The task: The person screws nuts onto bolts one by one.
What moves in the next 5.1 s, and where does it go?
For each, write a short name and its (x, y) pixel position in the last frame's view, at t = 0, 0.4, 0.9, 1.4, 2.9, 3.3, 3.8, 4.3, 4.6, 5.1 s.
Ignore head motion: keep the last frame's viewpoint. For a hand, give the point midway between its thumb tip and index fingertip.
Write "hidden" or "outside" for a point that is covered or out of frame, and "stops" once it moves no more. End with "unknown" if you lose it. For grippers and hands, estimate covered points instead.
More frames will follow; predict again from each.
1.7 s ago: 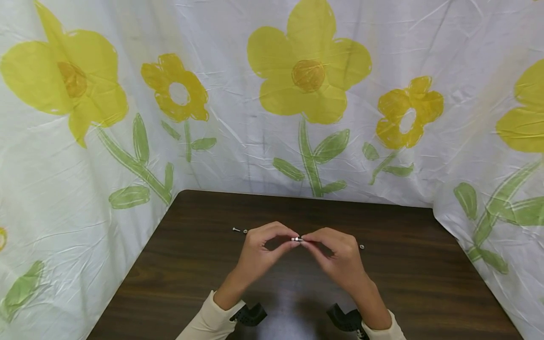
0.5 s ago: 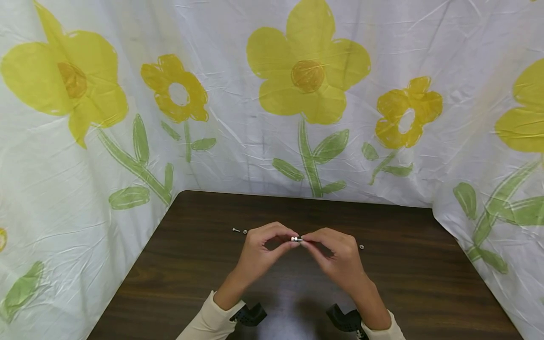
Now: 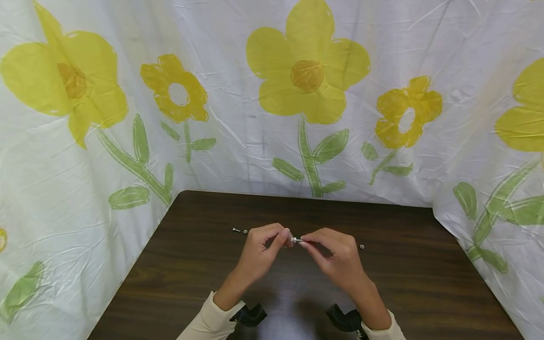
silver bolt: (297, 240) (297, 240) (299, 238) (296, 241) (287, 280) stops
silver hex nut: (294, 240) (295, 240) (295, 238) (294, 241) (286, 280) stops
left hand: (288, 238) (294, 243) (292, 237) (289, 242) (283, 280) (283, 282) (282, 279) (248, 248) (234, 235) (230, 230)
right hand: (297, 244) (298, 243) (299, 242) (297, 244) (286, 281) (286, 284) (283, 283) (271, 255) (261, 242) (249, 238)

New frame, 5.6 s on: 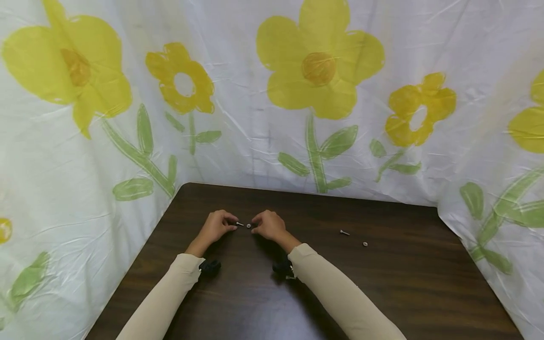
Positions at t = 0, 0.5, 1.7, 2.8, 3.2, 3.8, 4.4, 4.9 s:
silver bolt: (240, 224) (240, 225) (237, 224) (259, 227) (269, 227) (284, 231) (290, 232) (293, 233)
silver hex nut: (248, 226) (249, 226) (255, 225) (273, 228) (279, 228) (290, 232) (294, 233) (298, 233)
left hand: (233, 225) (234, 224) (232, 224) (253, 226) (263, 225) (276, 231) (284, 232) (285, 232)
right hand: (247, 227) (244, 225) (251, 225) (268, 230) (275, 230) (283, 233) (286, 234) (291, 234)

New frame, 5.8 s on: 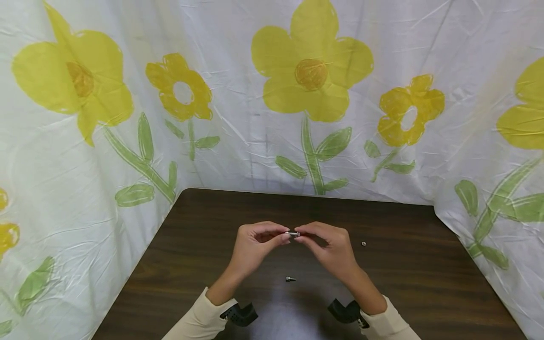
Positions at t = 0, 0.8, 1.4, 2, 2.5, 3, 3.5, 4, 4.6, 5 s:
right hand: (293, 236) (293, 237) (292, 236) (295, 238) (299, 240) (298, 225) (295, 240) (297, 244) (297, 234) (298, 239)

